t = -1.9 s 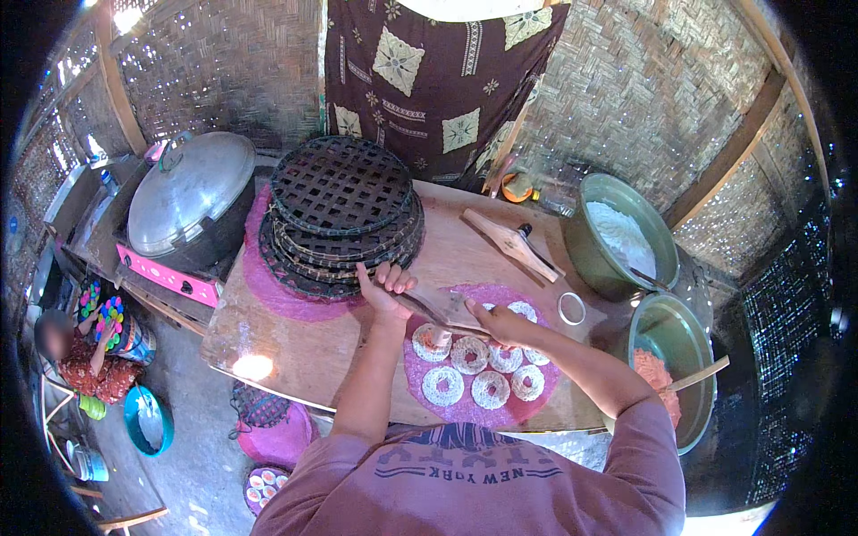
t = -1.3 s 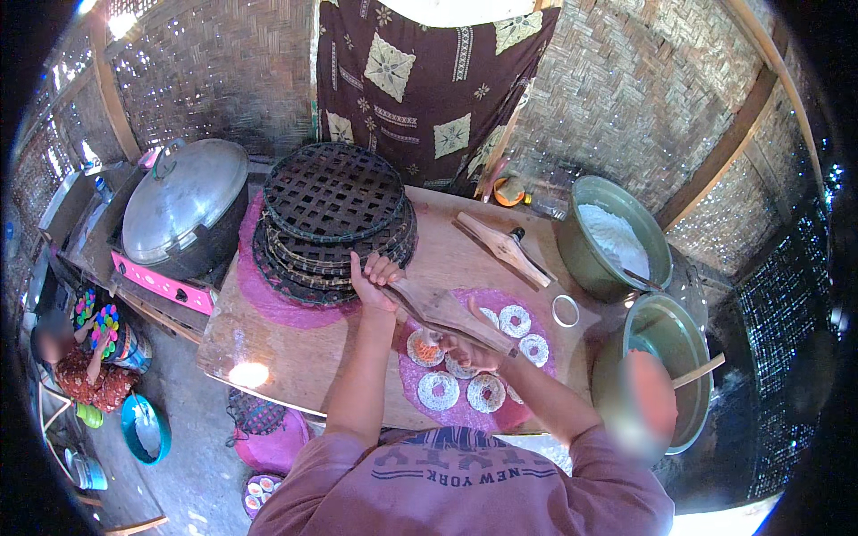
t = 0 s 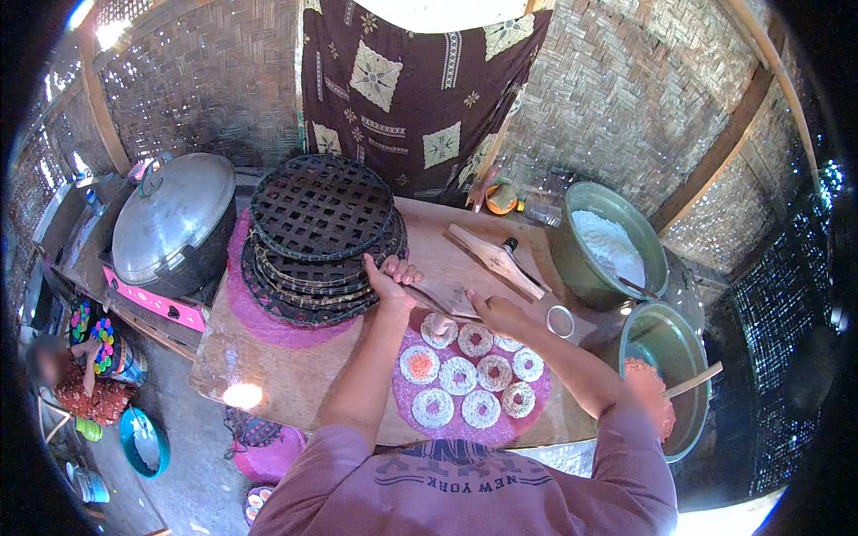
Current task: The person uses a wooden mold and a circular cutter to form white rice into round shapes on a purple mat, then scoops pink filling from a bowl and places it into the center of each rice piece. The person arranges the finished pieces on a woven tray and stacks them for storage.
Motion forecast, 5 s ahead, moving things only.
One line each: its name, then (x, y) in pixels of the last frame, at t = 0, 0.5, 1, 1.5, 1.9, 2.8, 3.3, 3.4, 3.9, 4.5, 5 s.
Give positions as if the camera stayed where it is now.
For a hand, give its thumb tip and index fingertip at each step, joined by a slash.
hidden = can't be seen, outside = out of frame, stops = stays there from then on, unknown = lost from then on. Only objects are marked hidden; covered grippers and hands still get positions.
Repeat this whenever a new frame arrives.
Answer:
wooden press handle with white plunger: (449, 297) (453, 300) (452, 293) (446, 277) (490, 378) (725, 379) (688, 337) (698, 322) (664, 291) (624, 290) (647, 297)
wooden press handle with hollow tube: (444, 316) (446, 318) (443, 312) (434, 294) (451, 373) (655, 363) (670, 310) (680, 275) (685, 319) (642, 357) (660, 360)
flat wooden spatula: (690, 382) (690, 382) (690, 382) (690, 382) (690, 382) (690, 382) (693, 396) (693, 399) (696, 414) (672, 411) (698, 401)
left hand: (361, 253)/(389, 272) (367, 251)/(393, 271) (362, 239)/(380, 261) (337, 211)/(357, 239) (501, 411)/(500, 368) (634, 402)/(639, 401) (680, 304)/(679, 288) (684, 289)/(687, 274) (688, 326)/(698, 312) (649, 346)/(656, 335) (672, 348)/(675, 340)
right hand: (471, 292)/(489, 324) (476, 296)/(489, 323) (473, 298)/(446, 313) (466, 334)/(463, 316) (515, 390)/(517, 383) (721, 351)/(732, 338) (725, 355)/(716, 344) (712, 345)/(694, 337) (682, 412)/(681, 414) (657, 411)/(656, 407) (696, 403)/(686, 405)

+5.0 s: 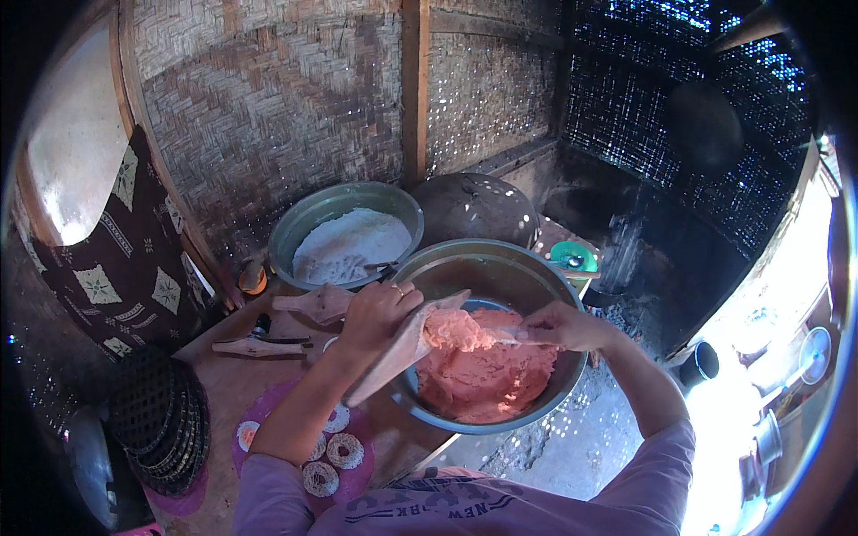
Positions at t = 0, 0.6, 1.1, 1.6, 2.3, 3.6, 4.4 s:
wooden press handle with white plunger: (322, 304) (285, 318) (321, 305) (296, 292) (350, 385) (266, 438) (261, 471)
wooden press handle with hollow tube: (409, 342) (367, 282) (414, 274) (394, 270) (239, 420) (263, 468) (268, 485)
flat wooden spatula: (516, 335) (509, 312) (493, 297) (479, 327) (507, 376) stops
left hand: (417, 316)/(411, 306) (412, 277)/(407, 265) (424, 260)/(417, 246) (388, 245)/(387, 234) (252, 385)/(255, 385) (178, 408)/(205, 394) (195, 458)/(213, 454)
right hand: (516, 339)/(516, 341) (543, 337)/(544, 317) (505, 333)/(500, 308) (502, 350)/(493, 334) (362, 370)/(333, 391) (284, 424)/(304, 483) (269, 462)/(316, 485)

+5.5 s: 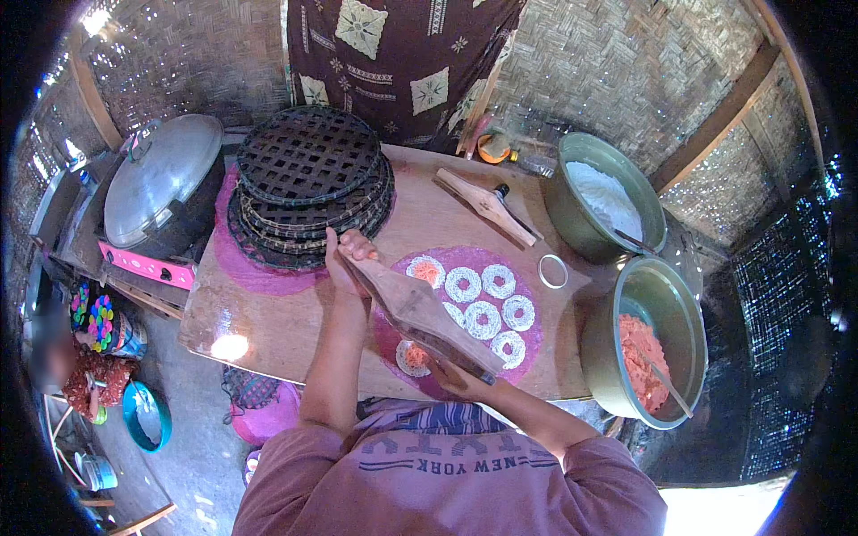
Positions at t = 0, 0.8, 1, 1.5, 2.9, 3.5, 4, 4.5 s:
wooden press handle with white plunger: (418, 311) (455, 290) (459, 293) (455, 289) (494, 282) (483, 324) (483, 321) (523, 319)
wooden press handle with hollow tube: (409, 330) (449, 308) (449, 310) (445, 308) (485, 301) (473, 342) (473, 341) (513, 336)
left hand: (324, 228)/(339, 244) (378, 231)/(404, 244) (379, 231)/(405, 246) (375, 224)/(387, 238) (427, 203)/(451, 225) (415, 249)/(435, 273) (419, 227)/(436, 259) (466, 245)/(484, 266)
right hand: (431, 358)/(421, 341) (492, 296)/(500, 346) (491, 300)/(503, 349) (469, 302)/(442, 313) (524, 294)/(518, 334) (519, 331)/(520, 378) (516, 339)/(508, 376) (555, 331)/(549, 372)

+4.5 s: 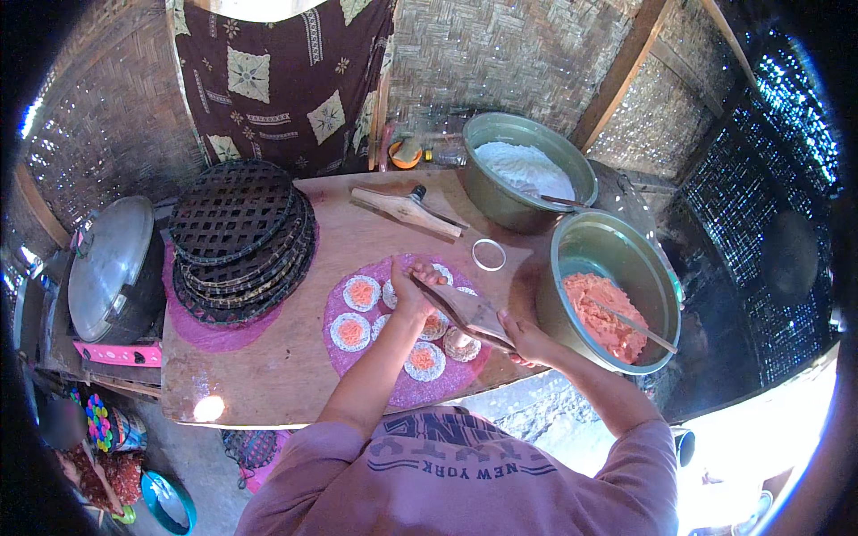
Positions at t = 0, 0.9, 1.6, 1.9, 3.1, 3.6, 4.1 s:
wooden press handle with white plunger: (466, 310) (426, 250) (401, 264) (401, 247) (433, 240) (435, 250) (438, 243)
wooden press handle with hollow tube: (461, 328) (418, 273) (400, 283) (398, 266) (440, 260) stops
left hand: (393, 255)/(414, 270) (333, 199)/(360, 213) (312, 247)/(335, 253) (302, 212)/(330, 228) (348, 233)/(372, 234) (355, 234)/(372, 243) (345, 228)/(378, 223)
right hand: (500, 312)/(510, 352) (457, 249)/(463, 292) (425, 254)/(451, 281) (427, 239)/(440, 264) (456, 223)/(484, 253) (468, 257)/(456, 230) (461, 232)/(479, 268)

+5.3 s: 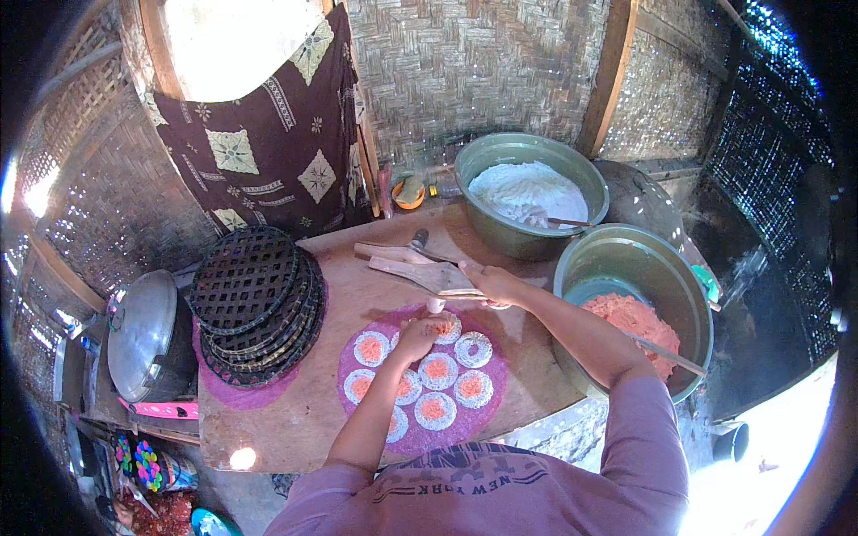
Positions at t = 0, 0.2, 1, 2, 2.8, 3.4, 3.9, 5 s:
wooden press handle with white plunger: (436, 276) (436, 272) (437, 263) (450, 381) (617, 382) (622, 265) (597, 221) (595, 223)
wooden press handle with hollow tube: (436, 296) (436, 292) (434, 282) (426, 401) (501, 401) (555, 190) (610, 280) (635, 298)
flat wooden spatula: (670, 356) (670, 356) (670, 356) (670, 356) (670, 356) (670, 356) (683, 349) (700, 311)
left hand: (440, 335)/(442, 326) (427, 337)/(437, 321) (426, 321)/(426, 318) (463, 397)/(467, 384) (494, 425)/(505, 408) (564, 216)/(565, 202) (616, 268)/(627, 252) (645, 277)/(645, 264)
right hand: (461, 263)/(485, 300) (463, 259)/(489, 297) (466, 250)/(485, 292) (423, 369)/(428, 360) (591, 363)/(615, 333) (656, 314)/(647, 307) (672, 358)/(668, 347) (705, 322)/(706, 316)

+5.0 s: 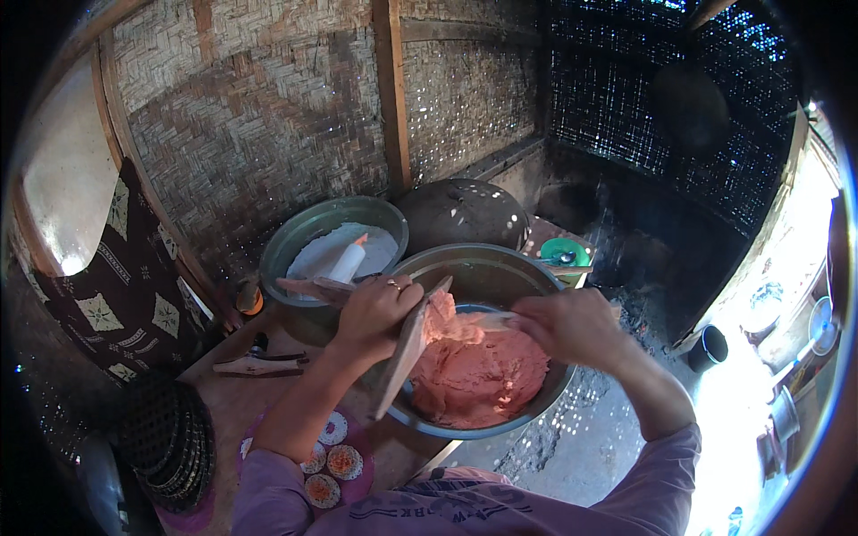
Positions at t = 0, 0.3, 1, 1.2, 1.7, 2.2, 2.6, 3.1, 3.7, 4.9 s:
wooden press handle with white plunger: (332, 288) (342, 303) (332, 321) (282, 331) (294, 321) (279, 299) (340, 405) (325, 408) (297, 474) (335, 387)
wooden press handle with hollow tube: (416, 338) (421, 337) (414, 345) (339, 295) (364, 282) (360, 278) (228, 330) (291, 456) (306, 498) (302, 406)
flat wooden spatula: (496, 320) (508, 340) (496, 342) (481, 316) (455, 313) (471, 321) (517, 367) stops
left hand: (422, 311)/(411, 300) (432, 321)/(421, 303) (419, 323)/(412, 305) (368, 291)/(358, 278) (384, 271)/(366, 259) (363, 270)/(348, 254) (235, 347)/(244, 329) (311, 452)/(303, 434) (344, 521)/(344, 502) (274, 519)/(266, 517)
right hand: (519, 324)/(525, 314) (496, 353)/(487, 331) (495, 355)/(478, 338) (531, 338)/(524, 316) (476, 349)/(466, 324) (504, 341)/(492, 322) (420, 388)/(366, 386) (326, 435)/(324, 373) (317, 506)/(296, 457) (361, 432)/(326, 438)

